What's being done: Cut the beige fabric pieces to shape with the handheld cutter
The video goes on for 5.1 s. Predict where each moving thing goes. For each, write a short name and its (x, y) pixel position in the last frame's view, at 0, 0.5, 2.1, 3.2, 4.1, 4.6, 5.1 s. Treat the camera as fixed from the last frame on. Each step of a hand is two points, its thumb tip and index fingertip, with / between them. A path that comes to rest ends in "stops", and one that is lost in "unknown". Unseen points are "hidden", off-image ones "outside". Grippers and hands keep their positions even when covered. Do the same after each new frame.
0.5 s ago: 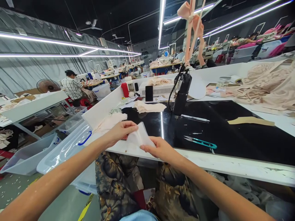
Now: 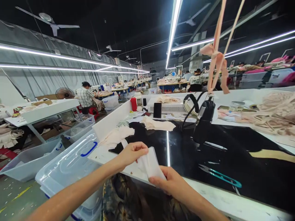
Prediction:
pale beige fabric piece: (149, 165) (156, 160) (156, 153) (155, 156) (154, 153) stops
black handheld electric cutter: (204, 122) (204, 122) hidden (185, 130) (185, 128) (184, 129) (183, 130)
left hand: (152, 150)/(147, 154) (158, 145)/(153, 150) (169, 164)/(169, 163) (178, 170)/(172, 173) (175, 166)/(173, 171) (173, 164)/(174, 170) (172, 167)/(175, 169)
right hand: (147, 179)/(154, 183) (155, 172)/(161, 177) unknown

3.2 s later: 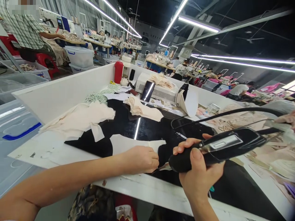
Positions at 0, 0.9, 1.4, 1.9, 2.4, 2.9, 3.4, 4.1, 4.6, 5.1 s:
black handheld electric cutter: (217, 149) (222, 147) (219, 146) (213, 146) (216, 146) (220, 144) (234, 137) (228, 138) (227, 137) (234, 142)
left hand: (157, 166)/(151, 168) (157, 165)/(153, 167) (156, 163)/(154, 168) (155, 166)/(155, 165) (154, 166)/(155, 165) (154, 167)/(153, 165) (151, 167)/(152, 164) (152, 167)/(153, 165) (152, 167)/(153, 165) (153, 165)/(154, 164)

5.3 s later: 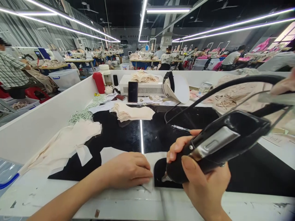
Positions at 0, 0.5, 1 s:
pale beige fabric piece: (134, 161) (127, 160) (125, 159)
black handheld electric cutter: (216, 144) (214, 126) (215, 129)
left hand: (152, 180)/(153, 179) (158, 172)/(162, 169) (162, 167)/(166, 162)
right hand: (179, 149)/(193, 134) (185, 127)/(198, 124) (183, 132)/(198, 129)

